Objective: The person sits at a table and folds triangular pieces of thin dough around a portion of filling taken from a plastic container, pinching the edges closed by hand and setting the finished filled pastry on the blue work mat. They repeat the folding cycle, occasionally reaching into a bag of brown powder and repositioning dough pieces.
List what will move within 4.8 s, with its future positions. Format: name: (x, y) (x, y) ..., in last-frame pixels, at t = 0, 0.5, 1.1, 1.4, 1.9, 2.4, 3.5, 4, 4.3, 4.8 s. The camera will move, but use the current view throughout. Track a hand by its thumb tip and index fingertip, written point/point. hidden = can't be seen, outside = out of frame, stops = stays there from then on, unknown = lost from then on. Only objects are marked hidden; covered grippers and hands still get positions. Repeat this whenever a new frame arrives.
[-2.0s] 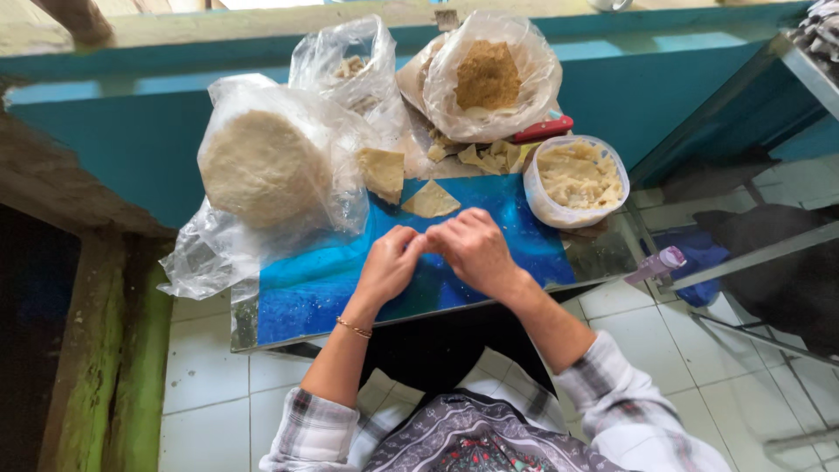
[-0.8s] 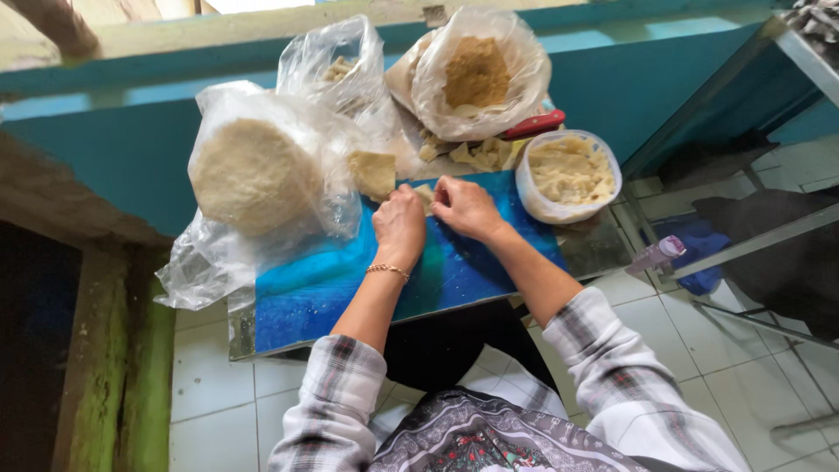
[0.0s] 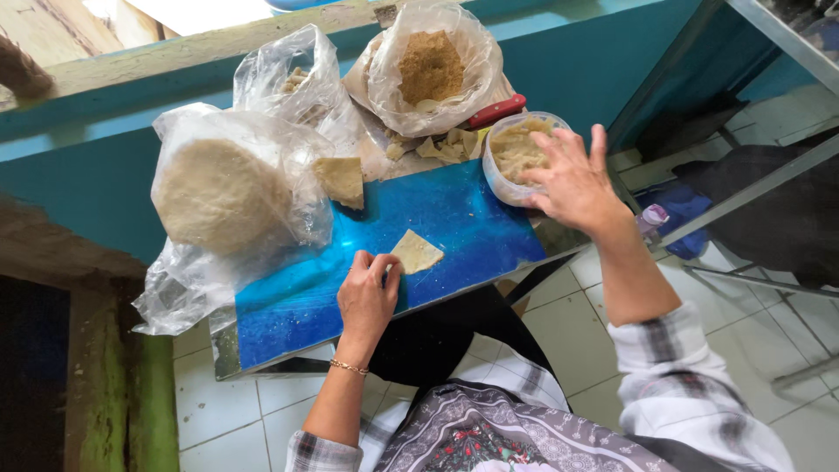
small pale plastic spoon: (435, 104) (435, 104) (435, 104) (435, 104) (435, 104) (420, 100) (418, 241) (421, 246) (421, 241) (424, 81)
left hand: (398, 267)/(394, 265) (398, 266)/(395, 265) (396, 269)/(391, 272) (396, 268)/(391, 273) (394, 270)/(389, 275) (392, 270)/(387, 272) (388, 264)/(387, 257) (404, 268)/(411, 258) (399, 271)/(406, 256) (400, 253)/(392, 252)
right hand: (524, 207)/(523, 188) (520, 202)/(525, 183) (436, 239)/(417, 225) (440, 248)/(421, 236) (444, 85)/(455, 77) (434, 94)/(432, 89) (431, 227)/(430, 228) (436, 245)/(430, 240) (437, 234)/(431, 230) (431, 62)/(433, 51)

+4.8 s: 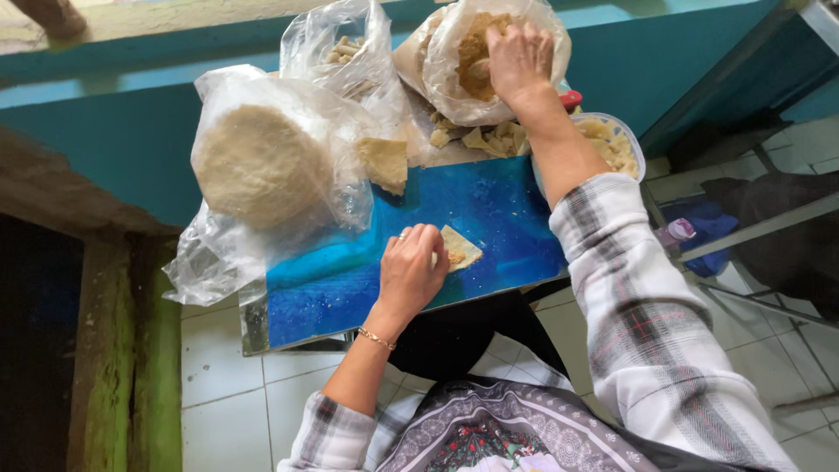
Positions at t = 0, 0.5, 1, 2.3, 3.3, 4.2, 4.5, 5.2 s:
triangular dough wrapper: (459, 249) (453, 253) (452, 253) (449, 253) (452, 252) (442, 244) hidden hidden
small pale plastic spoon: (481, 68) (493, 85) stops
left hand: (442, 249)/(435, 246) (438, 262)/(424, 260) (432, 256)/(423, 258) (445, 261)/(439, 260) (445, 255)/(444, 254) (419, 239)/(427, 230) (407, 240)/(416, 230) (403, 230)/(409, 215)
right hand: (492, 49)/(496, 36) (473, 256)/(481, 247) (473, 253)/(481, 248) (453, 267)/(458, 259) (455, 262)/(459, 258) (451, 272)/(451, 238) (423, 148)/(416, 136) (378, 148)/(384, 140)

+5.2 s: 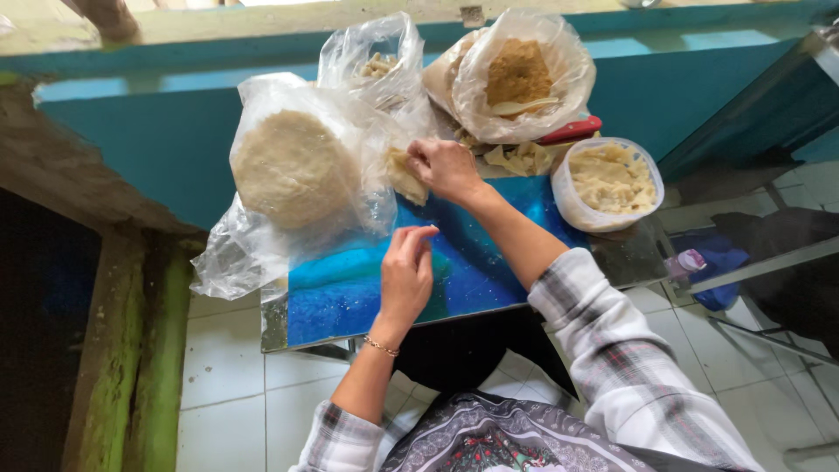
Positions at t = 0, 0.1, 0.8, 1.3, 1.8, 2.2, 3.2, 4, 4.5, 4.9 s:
triangular dough wrapper: hidden hidden hidden (483, 272) (492, 245) (468, 215) (472, 214) stops
triangular dough wrapper: hidden hidden hidden hidden hidden hidden hidden (502, 251) (484, 244) (479, 237)
ragged pale dough wrapper: hidden hidden hidden hidden hidden hidden hidden (453, 282) (437, 290) (442, 288)
left hand: (426, 241)/(432, 226) (420, 221)/(425, 202) (440, 230)/(446, 230) (465, 269)/(466, 267) (430, 280)/(436, 273) (408, 289)/(419, 280) (446, 274)/(450, 269) (435, 281)/(443, 278) (423, 285)/(431, 282) (429, 283)/(435, 280)
right hand: (405, 161)/(411, 154) (411, 152)/(414, 150) (465, 236)/(461, 227) (483, 261)/(474, 264) (502, 233)/(496, 226) (483, 241)/(464, 228) (493, 217)/(496, 211) (514, 239)/(506, 234) (495, 254)/(483, 239) (483, 242)/(480, 234)

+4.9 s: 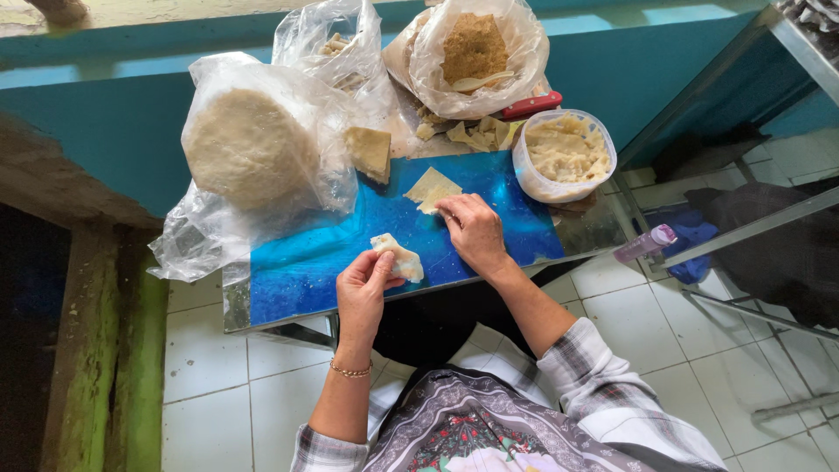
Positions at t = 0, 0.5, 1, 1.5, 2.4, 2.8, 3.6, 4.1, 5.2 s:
ragged pale dough wrapper: (400, 258) (399, 260) (421, 245) (447, 240) (445, 230) stops
left hand: (388, 254)/(396, 252) (387, 257)/(395, 254) (410, 244)/(418, 238) (429, 236)/(424, 236) (418, 219)/(417, 213) (427, 225)/(426, 222) (425, 227)/(423, 226) (425, 228)/(420, 233) (424, 228)/(421, 233)
right hand: (442, 214)/(439, 206) (445, 203)/(439, 190) (448, 220)/(438, 213) (448, 229)/(446, 224) (545, 206)/(545, 184) (560, 202)/(555, 187) (469, 223)/(429, 212) (464, 188)/(425, 186) (557, 197)/(555, 185)

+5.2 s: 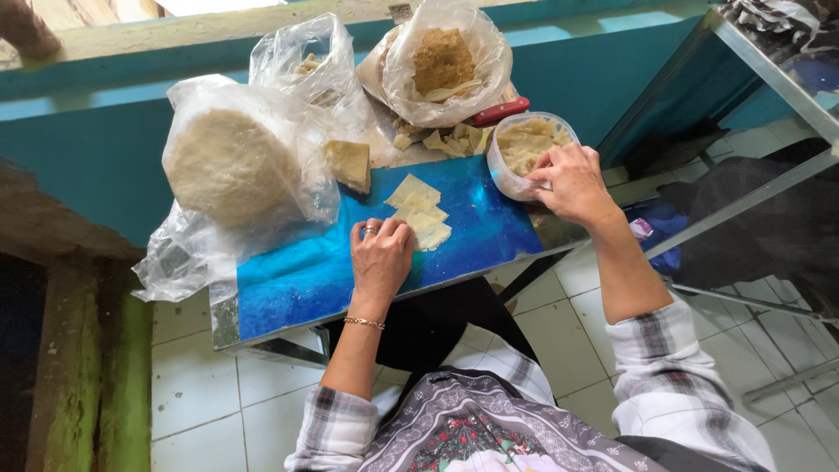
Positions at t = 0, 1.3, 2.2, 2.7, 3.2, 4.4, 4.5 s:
small pale plastic spoon: (446, 93) (446, 93) (446, 93) (446, 93) (437, 76) (438, 158) (432, 196)
left hand: (408, 231)/(405, 236) (410, 232)/(406, 234) (416, 232)/(407, 235) (412, 231)/(406, 233) (411, 232)/(405, 233) (400, 229)/(398, 224) (397, 229)/(397, 221)
right hand: (532, 193)/(530, 182) (434, 180)/(403, 170) (511, 210)/(536, 173) (451, 79)/(459, 70) (459, 69)/(449, 63) (462, 139)/(456, 145) (458, 178)/(453, 182)

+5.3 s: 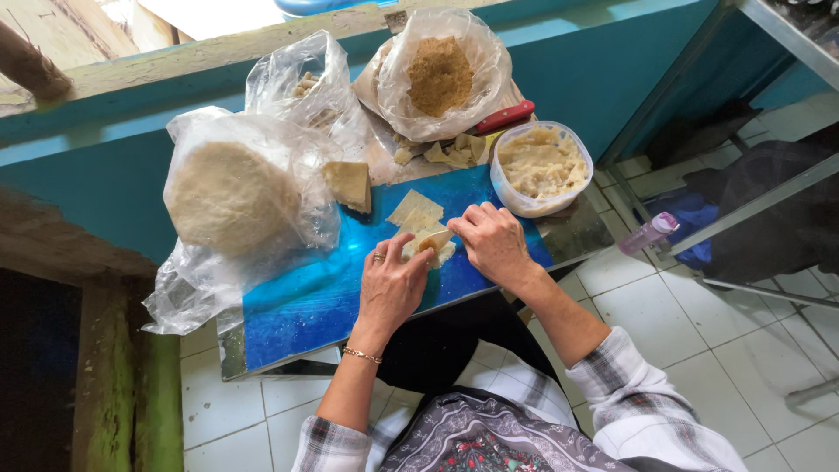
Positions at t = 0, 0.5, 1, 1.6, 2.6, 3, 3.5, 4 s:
small pale plastic spoon: (437, 240) (443, 224) (439, 103) hidden hidden hidden hidden hidden
ragged pale dough wrapper: (438, 253) (438, 253) (438, 253) (426, 253) (425, 253) (422, 248) (436, 272) (438, 271)
left hand: (423, 268)/(430, 252) (415, 267)/(417, 253) (394, 260)/(392, 249) (407, 256)/(397, 258) (427, 264)/(423, 261) (409, 245)/(409, 245) (433, 288)/(429, 283) (432, 286)/(427, 282)
right hand: (460, 233)/(451, 228) (464, 208)/(463, 212) (452, 79)/(453, 69) (446, 247)/(453, 243) (435, 273)/(429, 252) (430, 252)/(430, 248) (442, 287)/(449, 283) (445, 294)/(443, 286)

